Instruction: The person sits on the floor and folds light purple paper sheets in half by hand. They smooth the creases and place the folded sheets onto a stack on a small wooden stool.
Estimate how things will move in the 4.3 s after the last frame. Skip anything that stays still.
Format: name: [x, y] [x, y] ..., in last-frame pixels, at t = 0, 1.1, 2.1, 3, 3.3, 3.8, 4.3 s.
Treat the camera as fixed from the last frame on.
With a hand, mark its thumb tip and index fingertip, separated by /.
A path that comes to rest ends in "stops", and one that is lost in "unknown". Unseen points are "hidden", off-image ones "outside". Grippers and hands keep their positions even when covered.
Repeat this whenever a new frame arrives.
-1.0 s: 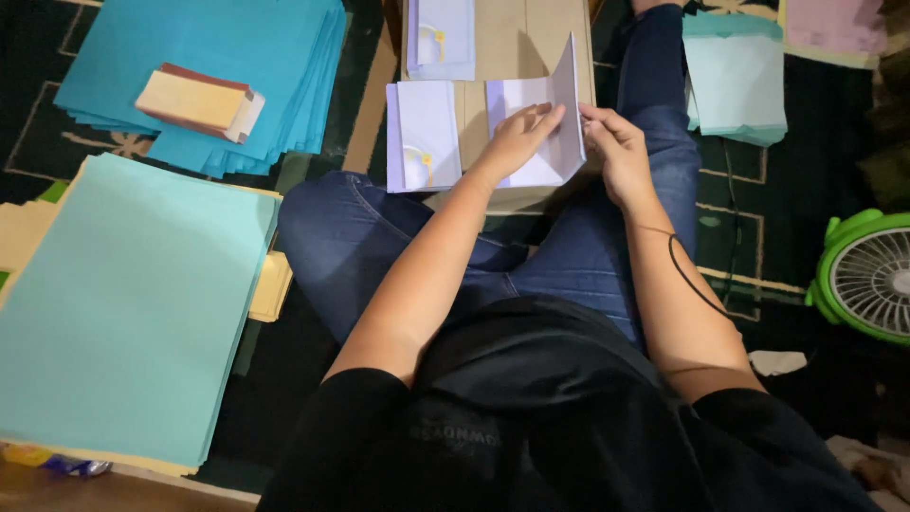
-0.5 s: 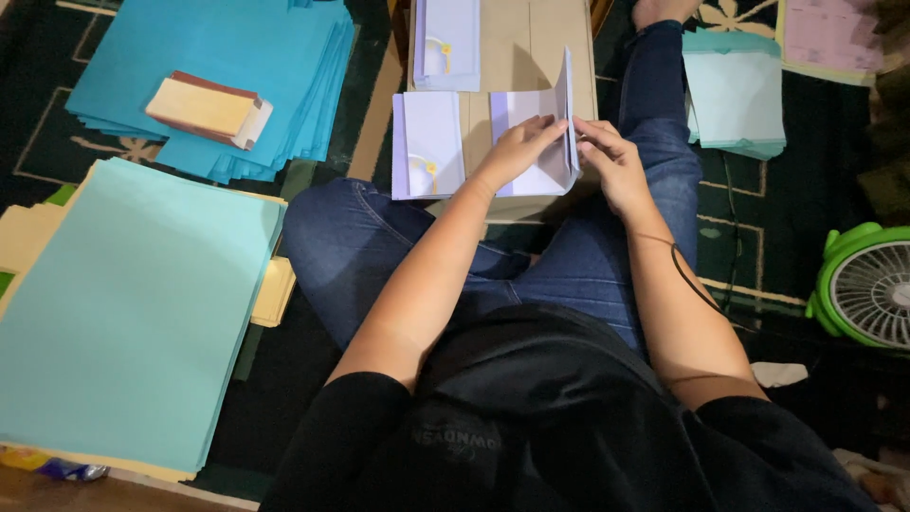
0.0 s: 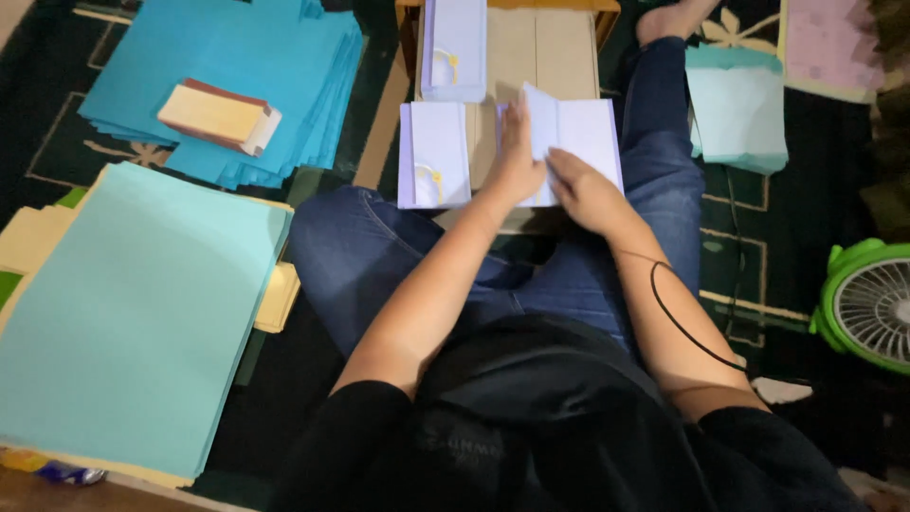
light purple paper sheet: [535, 145] [527, 152] [529, 151] [433, 153] stops
left hand: [533, 156]/[522, 98] [533, 161]/[531, 130] [552, 210]/[550, 159] [439, 178]/[453, 167] [473, 194]/[490, 162] [566, 173]/[569, 156] [572, 140]/[570, 150]
right hand: [555, 184]/[547, 154] [556, 188]/[563, 173] [568, 168]/[569, 161] [629, 137]/[613, 138] [603, 164]/[624, 142] [598, 163]/[620, 144] [596, 153]/[573, 141]

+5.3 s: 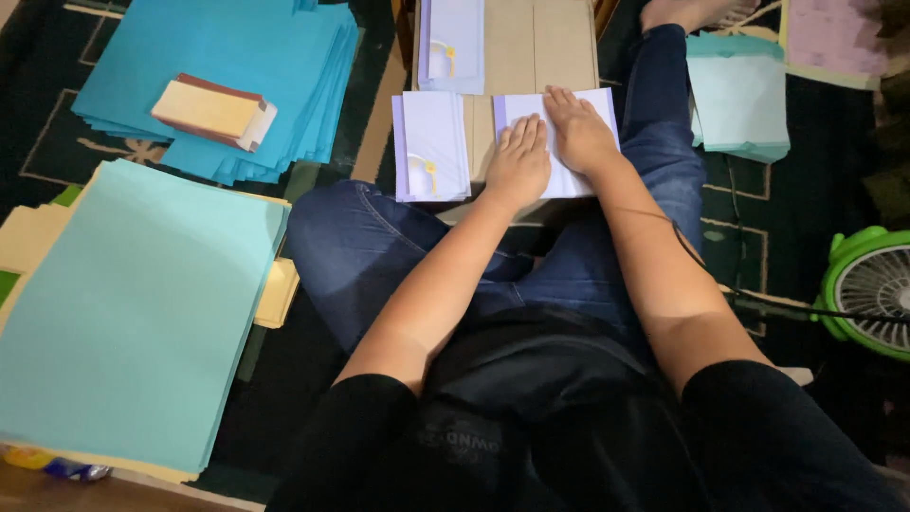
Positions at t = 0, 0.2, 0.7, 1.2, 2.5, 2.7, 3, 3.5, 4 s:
light purple paper sheet: [523, 145] [527, 144] [526, 144] [508, 123] [440, 144] stops
light purple paper sheet: hidden hidden hidden [560, 143] [560, 142] [559, 141] [544, 140] [543, 138] [534, 135]
left hand: [546, 153]/[541, 121] [549, 155]/[541, 124] [568, 195]/[571, 158] [504, 157]/[519, 131] [573, 169]/[566, 130] [569, 145]/[565, 132] [565, 123]/[546, 118] [563, 118]/[545, 116] [535, 156]/[510, 83]
right hand: [551, 123]/[544, 95] [565, 155]/[551, 125] [591, 156]/[582, 133] [588, 156]/[576, 138] [609, 153]/[614, 144] [601, 151]/[607, 123] [582, 165]/[567, 136] [584, 160]/[567, 133] [561, 184]/[548, 158]

